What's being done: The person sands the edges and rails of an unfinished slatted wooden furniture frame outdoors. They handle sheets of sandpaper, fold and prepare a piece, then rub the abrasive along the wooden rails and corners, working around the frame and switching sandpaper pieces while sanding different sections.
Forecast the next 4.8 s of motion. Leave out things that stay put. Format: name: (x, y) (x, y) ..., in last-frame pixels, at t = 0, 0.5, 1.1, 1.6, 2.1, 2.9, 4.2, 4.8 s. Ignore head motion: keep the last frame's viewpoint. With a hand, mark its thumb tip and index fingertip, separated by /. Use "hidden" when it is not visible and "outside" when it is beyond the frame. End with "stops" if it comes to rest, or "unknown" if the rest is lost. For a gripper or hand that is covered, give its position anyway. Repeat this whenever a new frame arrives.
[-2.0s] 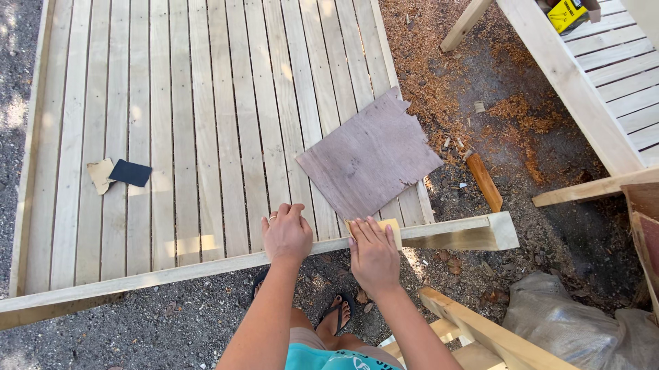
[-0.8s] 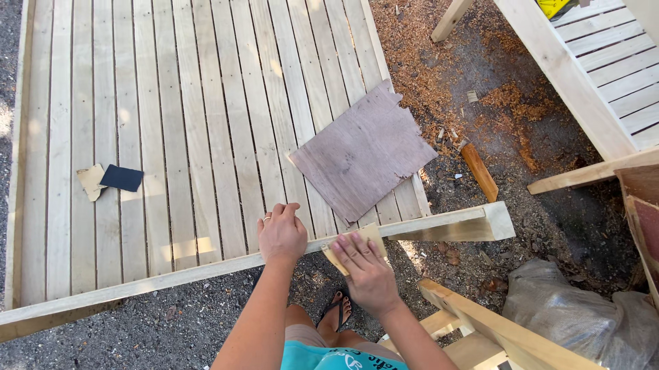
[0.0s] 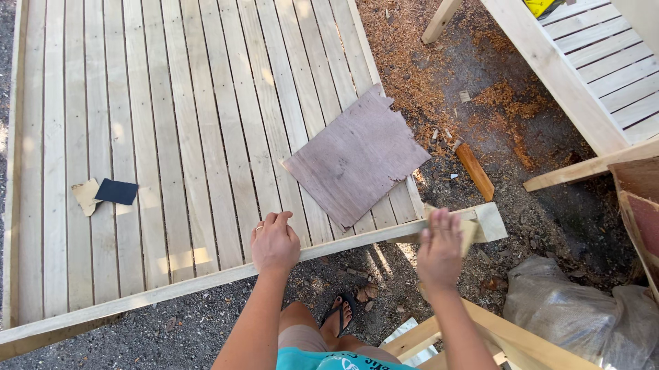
folded tan and black sandpaper: (451, 228) (458, 233) (538, 208) (466, 228) (465, 241) (475, 226) (446, 226) (446, 226)
left hand: (285, 227)/(288, 216) (284, 233)/(286, 221) (387, 215)/(387, 201) (419, 222)/(406, 214) (414, 223)/(404, 216) (421, 216)/(414, 206) (370, 185)/(368, 170) (363, 203)/(359, 192)
right hand: (427, 229)/(434, 205) (432, 228)/(442, 208) (508, 214)/(524, 196) (444, 236)/(454, 220) (442, 239)/(452, 222) (454, 234)/(463, 216) (425, 228)/(422, 210) (425, 224)/(425, 216)

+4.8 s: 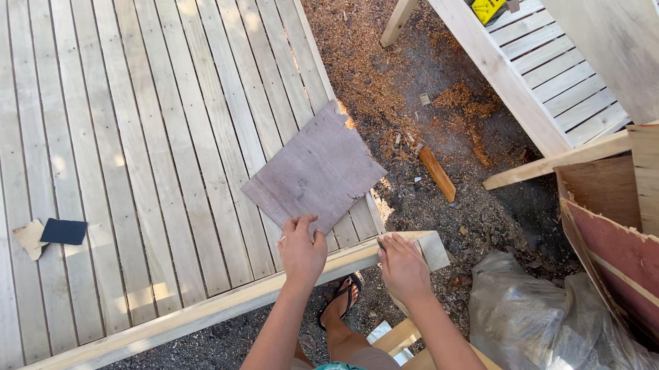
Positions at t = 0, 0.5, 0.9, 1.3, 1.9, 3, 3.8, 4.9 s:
folded tan and black sandpaper: (399, 248) (394, 257) (372, 265) (343, 272) (324, 275) (425, 236) (427, 250) (434, 261)
left hand: (317, 233)/(313, 220) (316, 238)/(313, 227) (309, 235)/(306, 224) (295, 232)/(291, 222) (304, 229)/(302, 218) (366, 227)/(364, 216) (378, 236)/(374, 226) (389, 235)/(375, 227)
right hand: (379, 248)/(380, 237) (364, 252)/(364, 239) (341, 265)/(339, 251) (317, 286)/(312, 266) (302, 290)/(300, 273) (412, 233)/(409, 223) (412, 259)/(410, 241) (430, 270)/(441, 256)

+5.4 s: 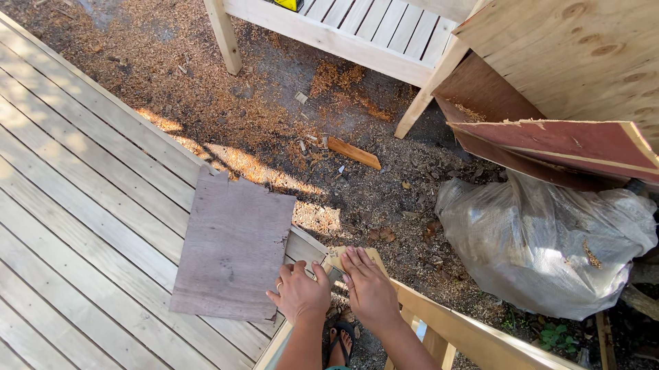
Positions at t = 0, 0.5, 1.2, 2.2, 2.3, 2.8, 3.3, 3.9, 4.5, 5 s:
folded tan and black sandpaper: (357, 260) (342, 246) (356, 259) (340, 241) (341, 244) (362, 250) (358, 254) (359, 261) (357, 257) (340, 248)
right hand: (343, 269)/(340, 247) (344, 256)/(347, 236) (344, 265)/(347, 239) (341, 256)/(344, 235) (346, 256)/(346, 234) (357, 259)/(358, 244) (358, 269)/(360, 246) (348, 274)/(351, 245) (345, 277)/(345, 250) (336, 275)/(339, 238)

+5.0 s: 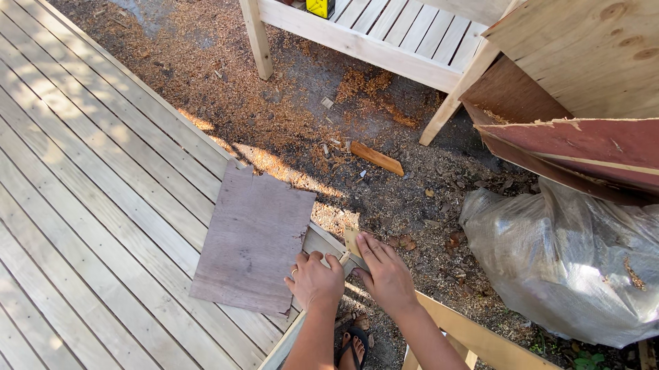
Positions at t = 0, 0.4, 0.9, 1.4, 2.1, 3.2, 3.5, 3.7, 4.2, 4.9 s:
folded tan and black sandpaper: (358, 243) (355, 237) (368, 248) (378, 266) (407, 270) (373, 230) (373, 231) (364, 240) (385, 273) (387, 254)
left hand: (327, 257)/(320, 258) (328, 257)/(319, 258) (328, 256)/(320, 257) (326, 256)/(319, 257) (328, 257)/(320, 258) (328, 263)/(310, 245) (328, 263)/(306, 242) (327, 263)/(301, 238) stops
right hand: (353, 271)/(358, 233) (361, 246)/(354, 229) (355, 269)/(354, 242) (368, 286)/(361, 256) (399, 286)/(394, 264) (346, 256)/(350, 252) (348, 255)/(348, 249) (349, 253)/(346, 241) (391, 291)/(390, 265) (384, 266)/(388, 251)

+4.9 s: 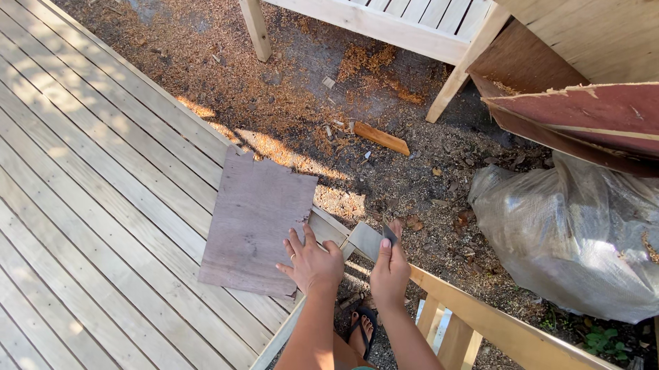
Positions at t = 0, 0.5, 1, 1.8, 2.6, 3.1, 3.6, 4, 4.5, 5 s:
folded tan and black sandpaper: (391, 235) (386, 245) (383, 261) (369, 278) (390, 238) (380, 253) (390, 229) (382, 226) (390, 244) (388, 229)
right hand: (387, 248)/(392, 232) (388, 241)/(386, 232) (391, 254)/(390, 278) (371, 265)/(373, 282) (372, 253)/(396, 233) (372, 253)/(395, 232) (390, 238)/(386, 256) (384, 234)/(382, 257) (391, 247)/(393, 235) (384, 246)/(381, 255)

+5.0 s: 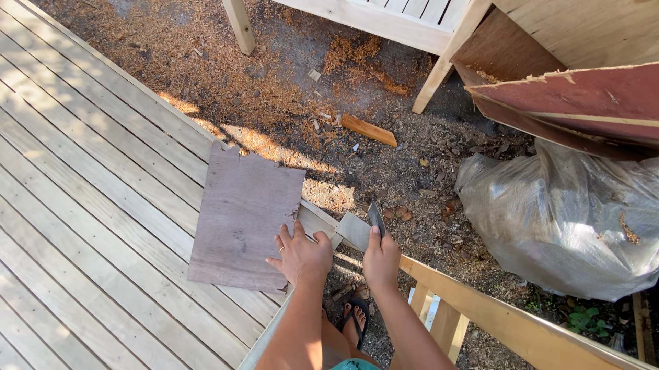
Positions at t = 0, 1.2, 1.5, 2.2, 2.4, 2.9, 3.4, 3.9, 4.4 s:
folded tan and black sandpaper: (376, 220) (370, 233) (370, 230) (278, 320) (323, 250) (300, 281) (278, 325) outside (267, 365)
left hand: (314, 235)/(294, 222) (314, 238)/(297, 221) (316, 235)/(299, 216) (195, 325)/(185, 308) outside outside outside outside outside/(199, 366)
right hand: (373, 237)/(370, 246) (360, 252)/(361, 221) (362, 249)/(350, 219) (272, 329)/(281, 317) (320, 255)/(338, 252) (291, 289)/(314, 284) (279, 331)/(275, 316) outside/(249, 369) (274, 358)/(290, 350)

